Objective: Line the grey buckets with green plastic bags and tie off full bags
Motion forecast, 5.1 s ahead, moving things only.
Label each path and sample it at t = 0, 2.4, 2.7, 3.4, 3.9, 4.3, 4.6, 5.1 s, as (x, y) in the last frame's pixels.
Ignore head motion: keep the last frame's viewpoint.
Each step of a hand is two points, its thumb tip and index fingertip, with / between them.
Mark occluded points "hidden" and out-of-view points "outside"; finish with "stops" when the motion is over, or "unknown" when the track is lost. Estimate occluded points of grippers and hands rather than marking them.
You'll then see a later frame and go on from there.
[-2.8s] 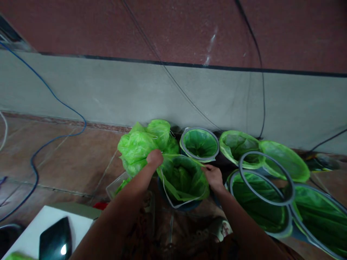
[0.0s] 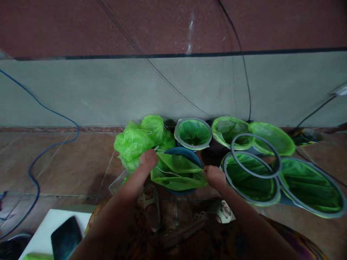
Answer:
filled green drawstring bag: (178, 173) (180, 167) (177, 166) (179, 170) (179, 170) (179, 170) (179, 168) (181, 165)
left hand: (153, 157)/(154, 157) (162, 163)/(163, 155) (156, 161)/(157, 161) (166, 165)/(163, 158) (161, 160)/(162, 160) (160, 158)/(160, 157) (159, 157)/(159, 158) (159, 149)/(160, 152)
right hand: (204, 171)/(205, 175) (197, 179)/(196, 173) (196, 179)/(194, 182) (189, 169)/(195, 164) (192, 173)/(191, 168) (194, 173)/(192, 171) (197, 168)/(196, 170) (202, 160)/(199, 162)

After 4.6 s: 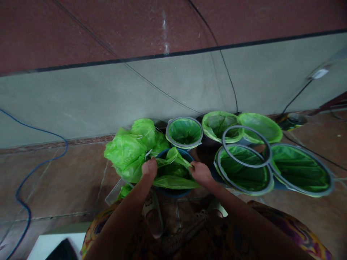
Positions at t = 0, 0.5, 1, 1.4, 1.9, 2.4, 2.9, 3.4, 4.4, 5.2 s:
filled green drawstring bag: (173, 170) (174, 168) (172, 170) (170, 166) (171, 163) (174, 167) (174, 175) (178, 175) (176, 173) (179, 174)
left hand: (152, 162)/(153, 162) (150, 154)/(152, 157) (162, 148)/(163, 154) (193, 178)/(188, 175) (188, 171)/(187, 175) (188, 169)/(187, 173) (180, 144)/(183, 142) (191, 158)/(194, 161) (182, 153)/(183, 163) (183, 154)/(188, 154)
right hand: (191, 168)/(190, 170) (194, 159)/(192, 161) (191, 156)/(192, 157) (188, 156)/(191, 156) (187, 169)/(189, 173) (193, 163)/(192, 165) (192, 149)/(193, 147) (195, 143)/(191, 148) (187, 157)/(193, 165) (188, 154)/(184, 155)

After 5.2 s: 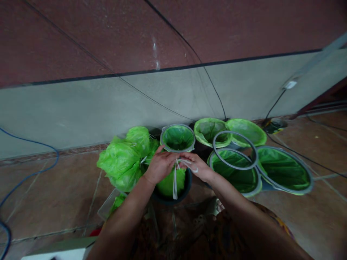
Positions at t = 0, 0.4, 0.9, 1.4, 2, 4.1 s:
left hand: (174, 160)/(180, 160) (179, 160)/(182, 162) (167, 160)/(168, 162) (175, 153)/(173, 160) (178, 161)/(179, 165) (173, 164)/(175, 164)
right hand: (179, 160)/(176, 161) (183, 157)/(180, 159) (195, 154)/(192, 157) (185, 156)/(185, 161) (180, 156)/(176, 153) (175, 163)/(178, 163)

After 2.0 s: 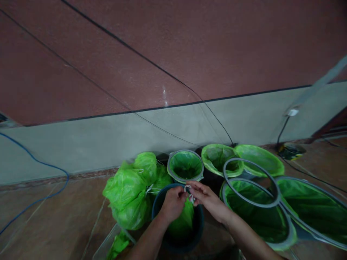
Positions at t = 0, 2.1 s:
right hand: (190, 189)/(185, 185) (185, 197)/(188, 196)

